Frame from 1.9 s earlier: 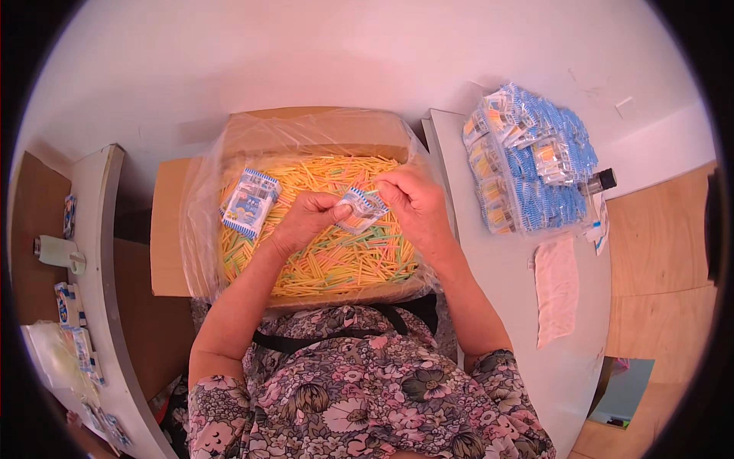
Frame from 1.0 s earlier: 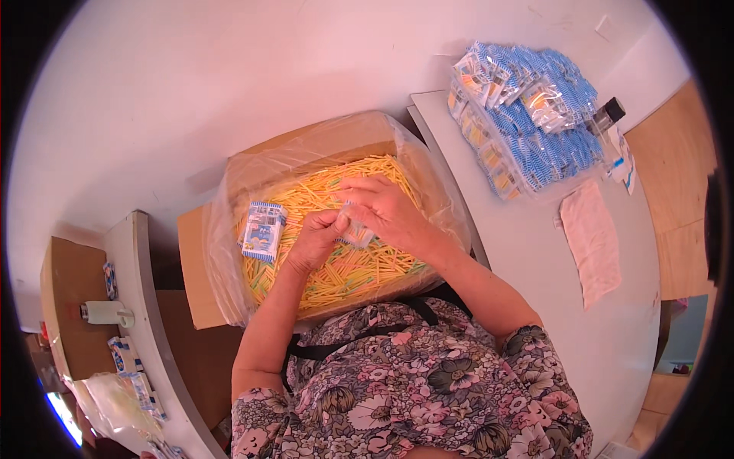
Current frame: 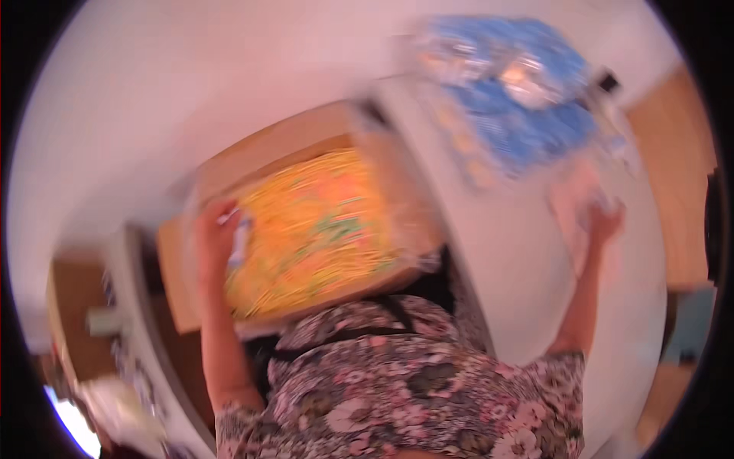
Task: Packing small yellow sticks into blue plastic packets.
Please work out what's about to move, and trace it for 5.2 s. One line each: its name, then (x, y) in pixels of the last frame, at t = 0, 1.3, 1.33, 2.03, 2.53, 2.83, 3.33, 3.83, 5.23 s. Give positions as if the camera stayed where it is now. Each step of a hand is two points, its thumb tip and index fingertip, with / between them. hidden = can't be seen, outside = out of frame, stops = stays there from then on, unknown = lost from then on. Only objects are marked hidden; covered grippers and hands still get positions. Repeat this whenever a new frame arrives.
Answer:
blue and white plastic packet: (237, 235) (245, 235) (249, 234) (257, 199) (249, 198) (244, 199) (247, 200) (294, 246) (319, 246)
bunch of yellow and green sticks: hidden hidden hidden hidden hidden (322, 181) (328, 181) (314, 177) (307, 209)
left hand: (254, 201)/(250, 191) (232, 226)/(239, 225) (238, 222)/(247, 223) (252, 200)/(258, 201) (244, 200)/(251, 199) (238, 199)/(247, 195) (242, 205)/(250, 200) (290, 243)/(294, 240) (316, 239)/(319, 233)
right hand: (614, 222)/(629, 217) (265, 216)/(260, 200) (259, 213)/(258, 198) (337, 229)/(333, 218) (332, 215)/(333, 209) (314, 186)/(318, 197) (319, 166)/(315, 177) (304, 187)/(300, 196) (338, 203)/(336, 200)

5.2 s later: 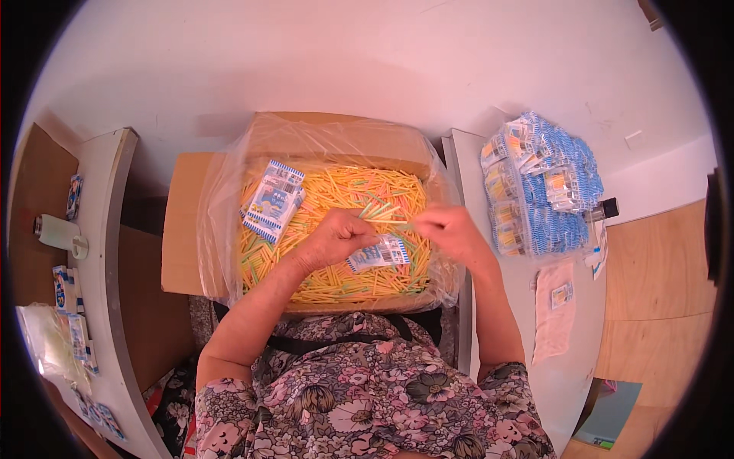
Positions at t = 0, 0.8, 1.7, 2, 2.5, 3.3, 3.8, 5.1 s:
blue and white plastic packet: (378, 252) (368, 240) (378, 251) (379, 250) (380, 250) (368, 243) (379, 253) (384, 255)
bunch of yellow and green sticks: (380, 215) (358, 197) (376, 212) (373, 205) (371, 209) (369, 216) (377, 221) (382, 224)
left hand: (374, 245)/(377, 240) (366, 233)/(364, 234) (374, 243)/(370, 244) (374, 244)/(375, 242) (371, 241)/(376, 234) (363, 233)/(363, 236) (371, 245)/(376, 243) (379, 248)/(386, 246)
right hand: (417, 224)/(413, 220) (374, 204)/(377, 205) (388, 223)/(392, 232) (381, 213)/(389, 221) (365, 203)/(364, 203) (400, 242)/(404, 247) (387, 237)/(383, 244) (377, 219)/(386, 214)

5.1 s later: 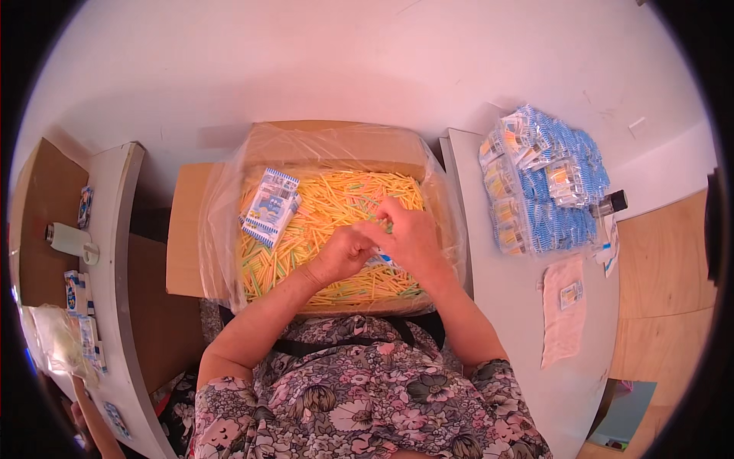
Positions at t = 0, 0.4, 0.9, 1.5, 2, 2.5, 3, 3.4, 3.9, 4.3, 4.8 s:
blue and white plastic packet: (382, 257) (393, 270) (381, 235) (384, 241) (386, 232) (376, 232) (374, 238) (564, 292) (568, 290) stops
blue and white plastic packet: (272, 204) (272, 204) (272, 204) (272, 204) (272, 204) (272, 204) (272, 204) (272, 204) (273, 201) (265, 191) (308, 197)
small bunch of yellow and green sticks: hidden hidden hidden (413, 231) (395, 210) (377, 218) hidden hidden hidden hidden hidden
left hand: (377, 250)/(384, 248) (384, 261)/(387, 258) (371, 232)/(377, 234) (377, 244)/(384, 239) (373, 236)/(382, 233) (362, 234)/(369, 233) (358, 233)/(363, 232) (318, 206)/(318, 212) (264, 197)/(257, 180) (256, 184)/(249, 180) (302, 184)/(307, 178)
right hand: (372, 221)/(382, 215) (379, 211)/(387, 216) (401, 275)/(407, 273) (404, 203)/(414, 216) (401, 205)/(403, 200) (396, 238)/(412, 192) (390, 250)/(395, 234) (566, 293)/(576, 288) (565, 293)/(577, 289) (520, 285)/(526, 277) (340, 189)/(341, 172)

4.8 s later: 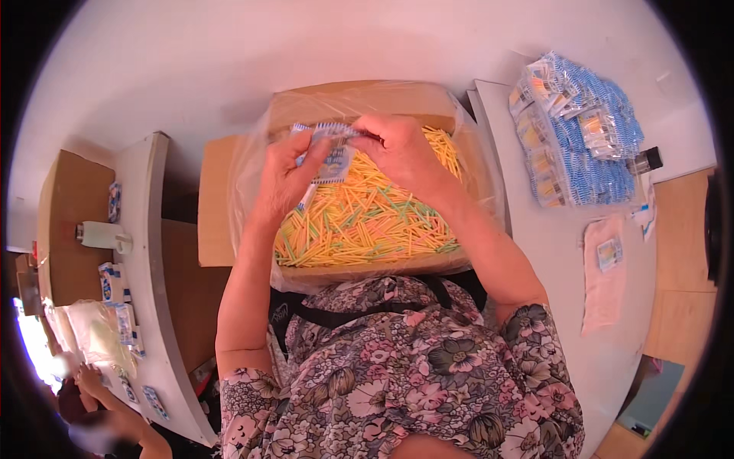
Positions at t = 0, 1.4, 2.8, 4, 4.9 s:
blue and white plastic packet: (328, 155) (330, 143) (363, 198) (420, 224) (402, 197)
bunch of yellow sticks: hidden (409, 148) (414, 146) (415, 185) hidden
left hand: (321, 143)/(326, 138) (324, 141)/(325, 151) (362, 188)/(365, 190) (415, 215)/(419, 210) (394, 189)/(401, 190)
right hand: (361, 144)/(360, 127) (406, 158)/(406, 167) (405, 121)/(409, 141) (434, 174)/(417, 151) (425, 224)/(436, 225)

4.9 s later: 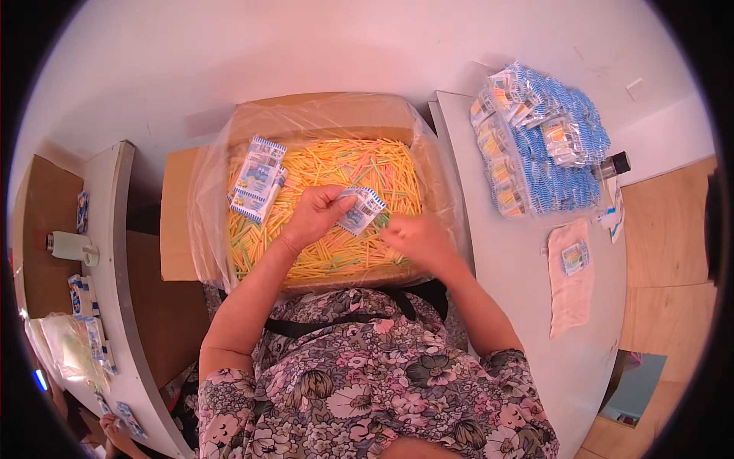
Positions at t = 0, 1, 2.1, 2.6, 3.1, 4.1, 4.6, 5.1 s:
blue and white plastic packet: (360, 210) (371, 205) (379, 211) (572, 261) stops
blue and white plastic packet: (259, 171) (259, 171) (259, 171) (260, 172) (261, 168) (306, 160) (295, 166) (301, 169)
left hand: (353, 202)/(360, 203) (355, 207)/(360, 201) (359, 216)/(364, 211) (261, 173)/(257, 152) (260, 176)/(244, 162) (288, 155)/(292, 157) (278, 158)/(285, 158) (283, 164)/(289, 163)
right hand: (385, 236)/(396, 236) (386, 237)/(400, 236) (405, 221)/(411, 209) (579, 254)/(587, 248) (582, 248)/(592, 241) (336, 245)/(341, 240) (401, 160)/(403, 146) (396, 159)/(395, 154)

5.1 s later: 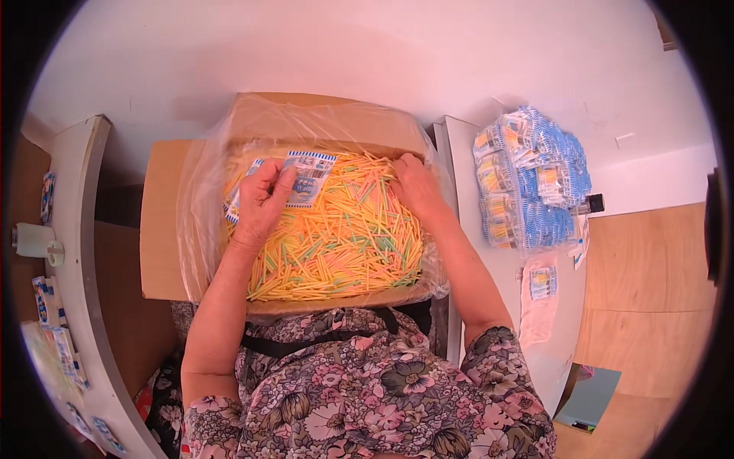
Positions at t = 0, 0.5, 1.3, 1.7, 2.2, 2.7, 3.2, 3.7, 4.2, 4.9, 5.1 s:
blue and white plastic packet: (305, 179) (303, 179) (302, 178) (302, 179) (351, 239) (383, 289) (393, 277) (383, 272) (387, 268) (390, 265) (375, 246)
bunch of yellow sticks: hidden hidden (367, 172) (375, 170) (350, 217) (391, 241) (388, 233) (387, 244) (373, 222) hidden hidden
left hand: (290, 173)/(294, 173) (290, 171)/(293, 173) (286, 173)/(292, 173) (286, 173)/(291, 171) (339, 232)/(341, 227) (374, 270)/(365, 266) (381, 264)/(383, 259) (361, 264)/(368, 262) (374, 254)/(377, 249) (381, 252)/(387, 247) (362, 232)/(369, 230)
right hand: (397, 178)/(396, 172) (393, 179)/(396, 175) (361, 169)/(360, 175) (368, 160)/(368, 167) (365, 226)/(363, 216) (396, 249)/(398, 238) (397, 218)/(396, 215) (381, 236)/(380, 234) (395, 226)/(394, 220) (380, 212)/(388, 213) (400, 213)/(404, 218)

